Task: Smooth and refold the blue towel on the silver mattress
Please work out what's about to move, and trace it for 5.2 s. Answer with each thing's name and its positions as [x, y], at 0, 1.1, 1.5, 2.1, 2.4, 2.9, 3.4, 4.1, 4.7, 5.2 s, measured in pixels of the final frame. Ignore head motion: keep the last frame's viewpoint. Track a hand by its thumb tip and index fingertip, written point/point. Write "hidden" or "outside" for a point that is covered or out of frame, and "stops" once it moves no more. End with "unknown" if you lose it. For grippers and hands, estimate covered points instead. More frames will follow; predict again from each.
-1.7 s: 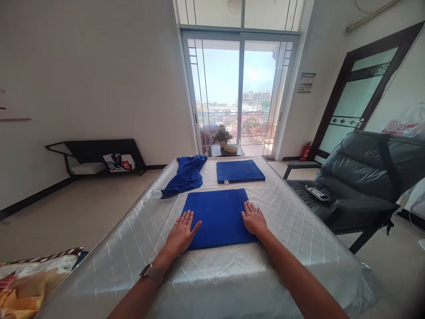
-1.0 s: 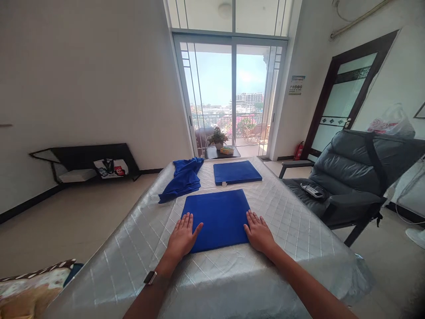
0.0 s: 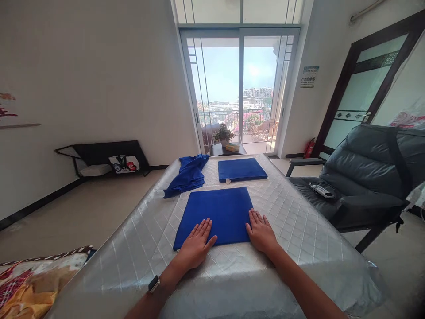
left hand: [216, 238]/[213, 222] [200, 242]/[193, 225] [200, 243]/[192, 227] [255, 241]/[253, 224] [218, 240]/[212, 223] [198, 243]/[187, 227] [198, 242]/[188, 227] [198, 242]/[188, 227] [214, 237]/[209, 221] [250, 219]/[245, 208]
right hand: [247, 224]/[250, 211] [251, 233]/[251, 221] [254, 236]/[252, 223] [254, 238]/[251, 223] [254, 237]/[252, 223] [255, 237]/[252, 223] [254, 237]/[253, 223] [245, 215]/[247, 205] [245, 217]/[247, 206] [247, 218]/[246, 207]

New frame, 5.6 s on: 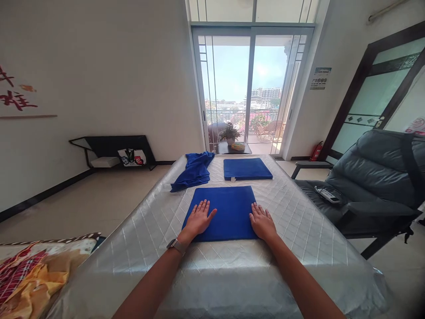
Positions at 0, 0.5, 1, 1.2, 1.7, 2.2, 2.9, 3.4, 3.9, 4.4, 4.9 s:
left hand: [216, 212]/[209, 203] [207, 211]/[200, 202] [207, 212]/[200, 203] [206, 211]/[200, 203] [228, 215]/[224, 204] [246, 201]/[242, 194] [204, 197]/[197, 192] [205, 196]/[198, 192] [203, 196]/[196, 192] [251, 197]/[247, 190] [223, 193]/[219, 188]

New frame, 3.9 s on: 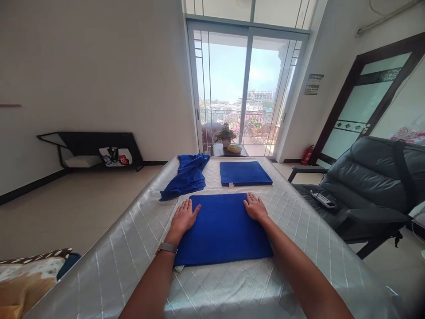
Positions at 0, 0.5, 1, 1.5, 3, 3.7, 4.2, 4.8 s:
left hand: [199, 205]/[190, 200] [253, 206]/[247, 198] [222, 201]/[217, 195] [203, 202]/[196, 196] [203, 202]/[195, 196] [247, 204]/[241, 196] [224, 203]/[216, 196] [208, 205]/[199, 198]

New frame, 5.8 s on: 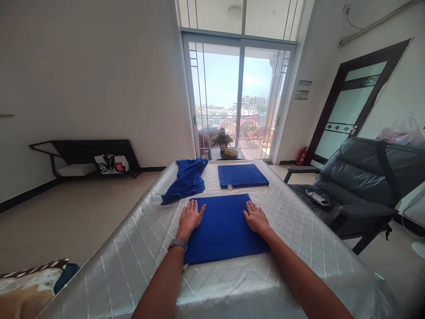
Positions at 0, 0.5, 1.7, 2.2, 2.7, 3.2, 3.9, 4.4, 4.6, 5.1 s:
left hand: [205, 206]/[195, 201] [233, 212]/[227, 202] [208, 222]/[197, 213] [206, 220]/[193, 211] [255, 225]/[248, 214] [206, 231]/[196, 219] [206, 232]/[197, 219] [260, 242]/[255, 225] [258, 241]/[252, 224] [205, 252]/[197, 233]
right hand: [244, 211]/[247, 202] [244, 211]/[247, 203] [248, 217]/[249, 207] [247, 222]/[250, 211] [250, 224]/[249, 212] [248, 222]/[250, 211] [251, 237]/[253, 223] stops

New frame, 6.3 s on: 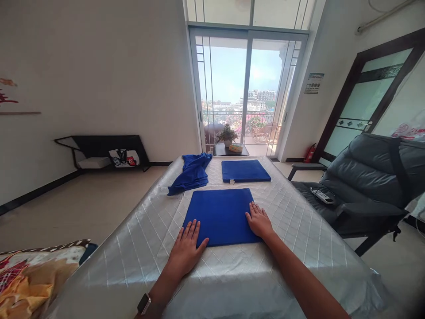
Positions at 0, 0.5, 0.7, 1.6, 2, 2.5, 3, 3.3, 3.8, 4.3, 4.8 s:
left hand: [207, 239]/[200, 223] [253, 222]/[248, 208] [252, 213]/[246, 204] [207, 211]/[198, 202] [206, 211]/[199, 202] [202, 211]/[193, 203] [231, 211]/[226, 201] [252, 204]/[247, 197] [220, 203]/[213, 196] [209, 201]/[201, 195] [206, 200]/[196, 195]
right hand: [247, 213]/[250, 204] [247, 214]/[250, 204] [248, 214]/[249, 204] [247, 213]/[250, 204] [243, 201]/[247, 195] [244, 201]/[248, 194] [244, 201]/[247, 194] [246, 203]/[247, 195] [244, 201]/[248, 194] [244, 201]/[248, 194] [242, 195]/[246, 189]

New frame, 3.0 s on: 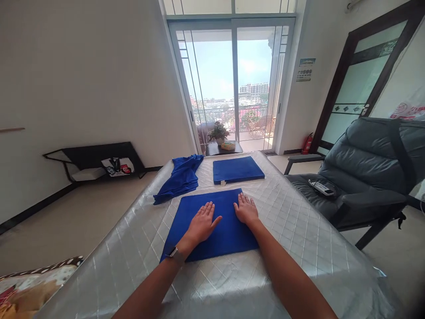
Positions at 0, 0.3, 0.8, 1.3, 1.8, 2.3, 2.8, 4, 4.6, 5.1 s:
left hand: [220, 217]/[216, 205] [243, 206]/[239, 198] [209, 208]/[203, 201] [197, 207]/[190, 201] [194, 206]/[185, 201] [191, 205]/[184, 198] [243, 198]/[242, 191] [194, 202]/[187, 197] [190, 201]/[183, 197] [211, 207]/[214, 202]

